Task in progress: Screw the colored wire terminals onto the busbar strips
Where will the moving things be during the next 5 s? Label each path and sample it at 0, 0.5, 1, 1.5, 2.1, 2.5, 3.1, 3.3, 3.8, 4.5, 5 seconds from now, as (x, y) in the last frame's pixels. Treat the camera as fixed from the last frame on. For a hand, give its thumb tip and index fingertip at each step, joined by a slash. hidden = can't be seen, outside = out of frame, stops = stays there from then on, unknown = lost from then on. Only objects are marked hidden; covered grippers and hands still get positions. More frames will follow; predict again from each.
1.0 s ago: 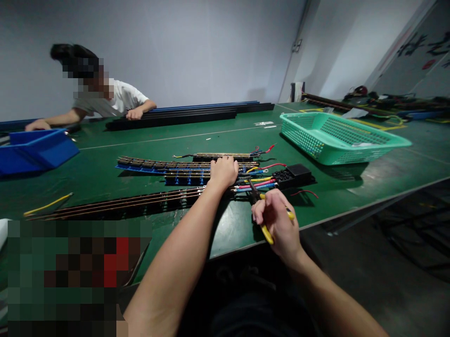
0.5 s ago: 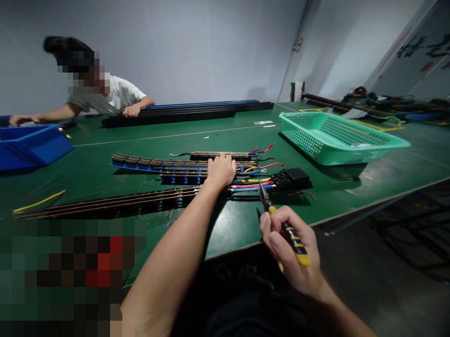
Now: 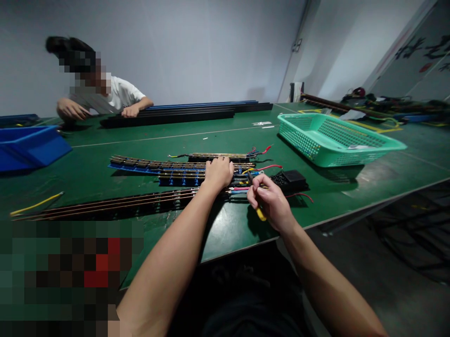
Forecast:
yellow-handled pliers: (257, 194) (250, 188) (276, 170) (252, 180) (274, 145) (262, 152) (254, 156) (269, 149) (270, 181) (250, 206) (249, 207)
right hand: (256, 188)/(257, 190) (248, 189)/(244, 195) (301, 142)/(278, 157) (241, 183)/(246, 189) (281, 112)/(268, 129) (254, 138)/(252, 144) (247, 143)/(246, 149) (281, 127)/(271, 136) (276, 170)/(272, 159) (243, 223)/(240, 207) (230, 221)/(238, 217)

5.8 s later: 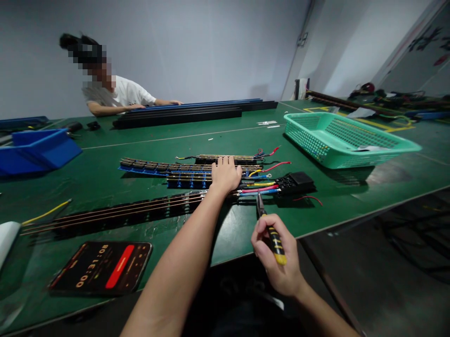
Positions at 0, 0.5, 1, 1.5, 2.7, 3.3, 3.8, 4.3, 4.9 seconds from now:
yellow-handled pliers: (267, 224) (259, 196) (247, 195) (272, 192) (280, 166) (269, 149) (273, 149) (274, 147) (253, 168)
right hand: (254, 243)/(259, 235) (264, 194)/(256, 193) (235, 215)/(234, 216) (289, 178)/(277, 184) (280, 158)/(276, 157) (269, 135)/(269, 140) (271, 133)/(270, 139) (277, 132)/(276, 135) (245, 169)/(245, 170)

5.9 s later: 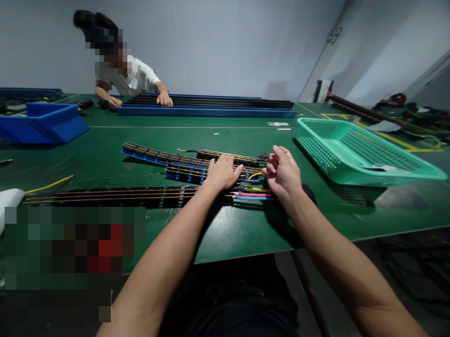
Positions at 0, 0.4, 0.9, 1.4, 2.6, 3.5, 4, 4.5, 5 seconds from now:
yellow-handled pliers: (271, 161) (276, 164) (276, 220) (251, 223) (256, 213) (255, 212) (257, 216) (265, 198) (254, 201)
right hand: (272, 143)/(278, 151) (275, 153)/(280, 151) (276, 250)/(279, 215) (243, 236)/(239, 222) (274, 214)/(263, 223) (283, 217)/(268, 216) (265, 225)/(260, 222) (278, 199)/(265, 196) (241, 213)/(244, 213)

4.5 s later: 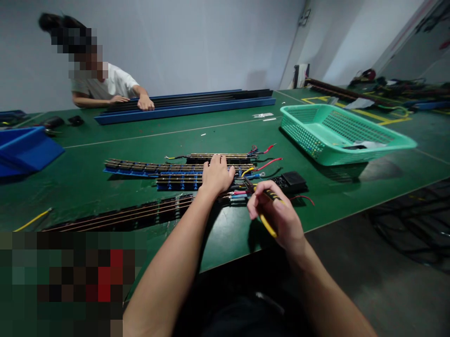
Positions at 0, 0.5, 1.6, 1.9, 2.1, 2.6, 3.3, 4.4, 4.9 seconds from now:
yellow-handled pliers: (258, 198) (249, 201) (276, 168) (259, 172) (254, 184) (278, 142) (269, 142) (284, 157) (279, 219)
right hand: (270, 198)/(258, 195) (238, 216)/(241, 215) (274, 177)/(275, 150) (254, 180)/(249, 169) (246, 190)/(242, 188) (273, 140)/(276, 126) (262, 146)/(264, 132) (286, 146)/(287, 146) (282, 240)/(282, 216)

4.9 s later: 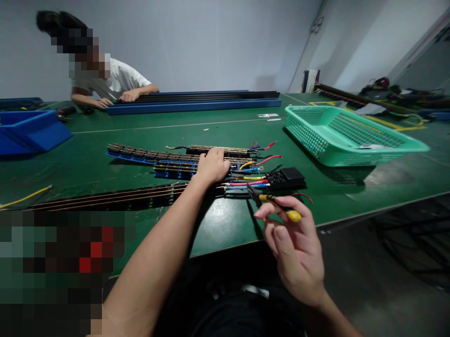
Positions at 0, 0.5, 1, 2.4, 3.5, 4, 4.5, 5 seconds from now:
yellow-handled pliers: (270, 204) (246, 199) (256, 203) (268, 186) (285, 142) (259, 151) (274, 145) (273, 207)
right hand: (271, 225)/(273, 201) (232, 225)/(224, 218) (263, 195)/(260, 212) (267, 177)/(260, 174) (286, 114)/(274, 129) (247, 138)/(246, 145) (279, 119)/(270, 132) (291, 215)/(278, 195)

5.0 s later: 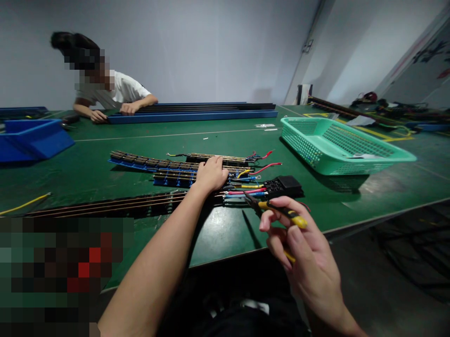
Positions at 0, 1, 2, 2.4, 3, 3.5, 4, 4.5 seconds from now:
yellow-handled pliers: (270, 213) (254, 209) (252, 196) (252, 206) (241, 200) (274, 189) (250, 186) (274, 183)
right hand: (286, 221)/(274, 202) (260, 198)/(257, 217) (244, 193)/(242, 195) (229, 238)/(236, 211) (228, 227)/(225, 230) (268, 199)/(274, 179) (243, 188)/(239, 185) (270, 186)/(273, 174)

